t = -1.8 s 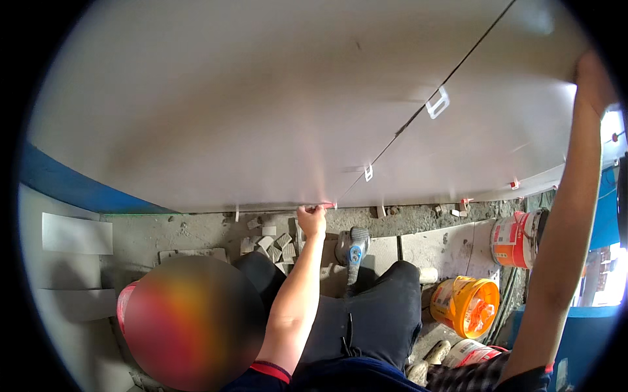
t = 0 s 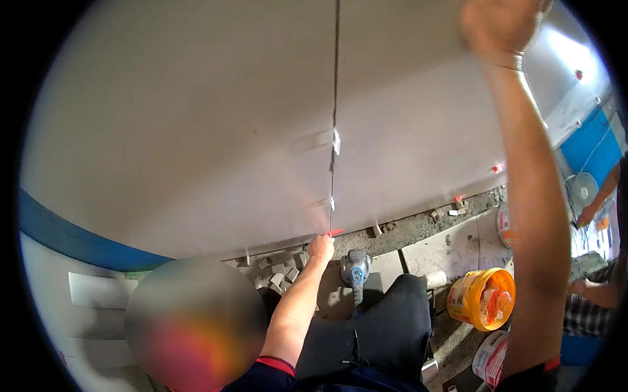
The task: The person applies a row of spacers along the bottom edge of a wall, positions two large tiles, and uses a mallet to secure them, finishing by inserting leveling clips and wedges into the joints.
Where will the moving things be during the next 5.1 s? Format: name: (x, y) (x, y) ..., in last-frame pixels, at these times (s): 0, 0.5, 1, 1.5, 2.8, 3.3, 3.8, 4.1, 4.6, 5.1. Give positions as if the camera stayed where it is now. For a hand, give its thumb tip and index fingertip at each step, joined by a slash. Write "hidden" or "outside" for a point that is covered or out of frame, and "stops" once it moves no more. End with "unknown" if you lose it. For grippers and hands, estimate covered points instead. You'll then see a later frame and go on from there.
red leveling wedge: hidden (446, 111) (335, 256) (322, 194) (347, 193) (341, 198) stops
red leveling wedge: hidden hidden hidden hidden (443, 182) (365, 273) (305, 149) (318, 148) (349, 134) (394, 126)
left hand: (340, 237)/(331, 242) (369, 294)/(363, 294) (342, 286)/(334, 278) (313, 216)/(316, 203) (358, 204)/(338, 206) (351, 260)/(342, 241) (289, 160)/(284, 150) (291, 163)/(297, 146) (351, 145)/(306, 155) (347, 146)/(322, 156)

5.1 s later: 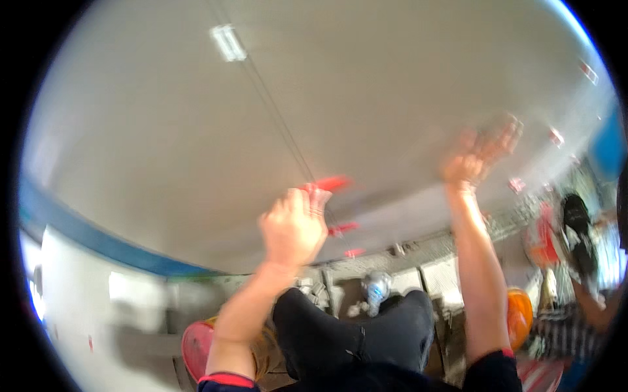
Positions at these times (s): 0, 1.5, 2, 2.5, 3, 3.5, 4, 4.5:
red leveling wedge: (326, 186) (305, 199) stops
red leveling wedge: hidden hidden hidden hidden (187, 181) (213, 95) (220, 79) (222, 83)
red leveling wedge: hidden hidden hidden hidden (461, 203) (431, 52) (447, 39) (453, 73)
left hand: (313, 196)/(296, 206) (320, 308)/(318, 304) (328, 315)/(327, 311) (340, 322)/(338, 306) (193, 199)/(180, 186) (192, 117)/(195, 95) (204, 102)/(183, 104) (230, 78)/(206, 114)
right hand: (455, 128)/(492, 115) (498, 261)/(499, 262) (488, 238)/(488, 235) (445, 224)/(448, 215) (438, 213)/(442, 211) (423, 52)/(424, 69) (438, 39)/(437, 62) (430, 66)/(433, 76)

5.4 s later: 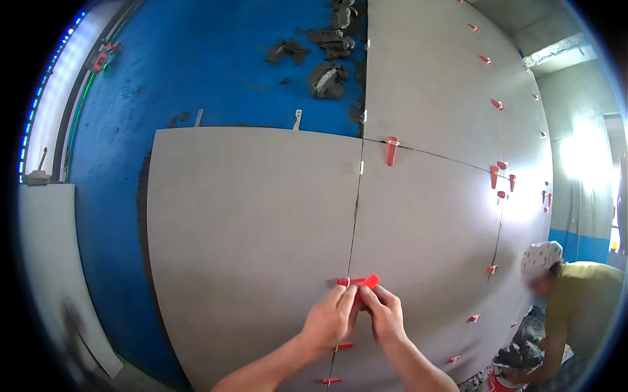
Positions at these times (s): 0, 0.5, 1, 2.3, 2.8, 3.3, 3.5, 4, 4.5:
red leveling wedge: (369, 283) (339, 162) (347, 169) (346, 165) (346, 163) (345, 166) (348, 160) (346, 162) (350, 158)
left hand: (355, 304)/(352, 289) (324, 165)/(331, 158) (330, 172)/(340, 165) (329, 165)/(338, 161) (332, 165)/(335, 161) (330, 164)/(337, 161) (330, 155)/(338, 155) (332, 162)/(336, 158) (332, 156)/(337, 155)
right hand: (368, 287)/(360, 290) (410, 254)/(428, 236) unknown

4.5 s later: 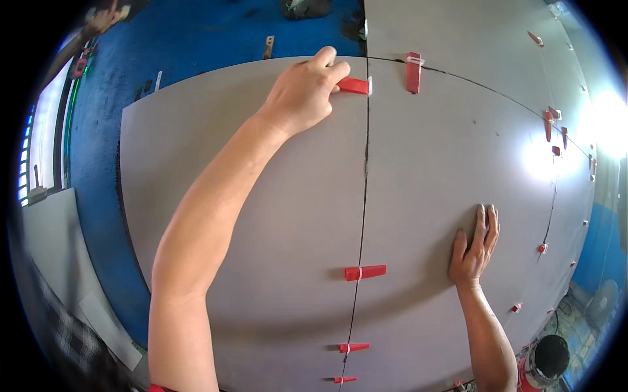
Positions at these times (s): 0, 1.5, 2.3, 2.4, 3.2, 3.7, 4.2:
red leveling wedge: (351, 85) (359, 89) (368, 88) (367, 89) (362, 90) (362, 83) (379, 88)
left hand: (324, 86)/(331, 83) (335, 93)/(341, 84) (355, 89)/(361, 81) (363, 89)/(365, 82) (385, 87)/(334, 115) (369, 74)/(320, 105) (378, 77)/(343, 103)
right hand: (464, 233)/(482, 209) (378, 95)/(387, 101) (388, 84)/(392, 93) (390, 87)/(392, 97) (472, 278)/(492, 258) stops

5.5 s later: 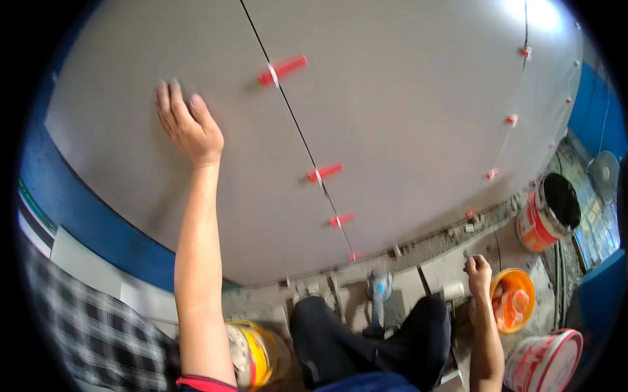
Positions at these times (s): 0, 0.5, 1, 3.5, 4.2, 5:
white rubber mallet: (451, 292) (451, 292) (445, 298) (214, 287) (190, 295) (128, 251)
right hand: (467, 256)/(465, 258) (408, 312)/(411, 313) (455, 326)/(459, 323) unknown

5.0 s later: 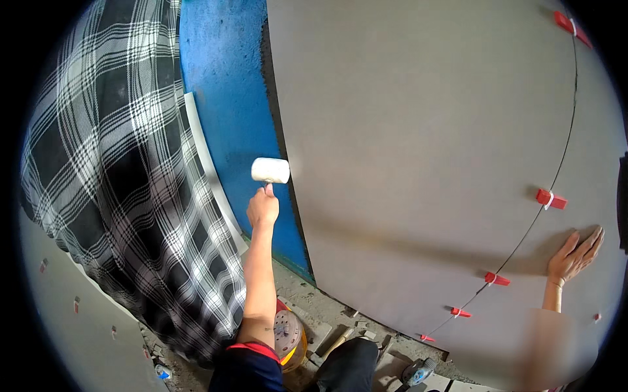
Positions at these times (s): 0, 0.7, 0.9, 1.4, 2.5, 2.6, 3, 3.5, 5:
white rubber mallet: (270, 171) (267, 153) (244, 143) (238, 118) (240, 63) (235, 63) (243, 68) (238, 75) hidden
left hand: (266, 185)/(265, 196) (265, 166)/(262, 174) (244, 155)/(246, 162) (242, 129)/(245, 138) (241, 79)/(242, 85) (234, 78)/(237, 86) (240, 83)/(242, 92) (247, 92)/(253, 102) unknown
right hand: (579, 232)/(599, 227) (568, 232)/(594, 229) (566, 233)/(591, 230) (567, 234)/(592, 230) (563, 231)/(588, 226) (564, 232)/(589, 229) (566, 232)/(591, 230) (565, 229)/(590, 227) outside

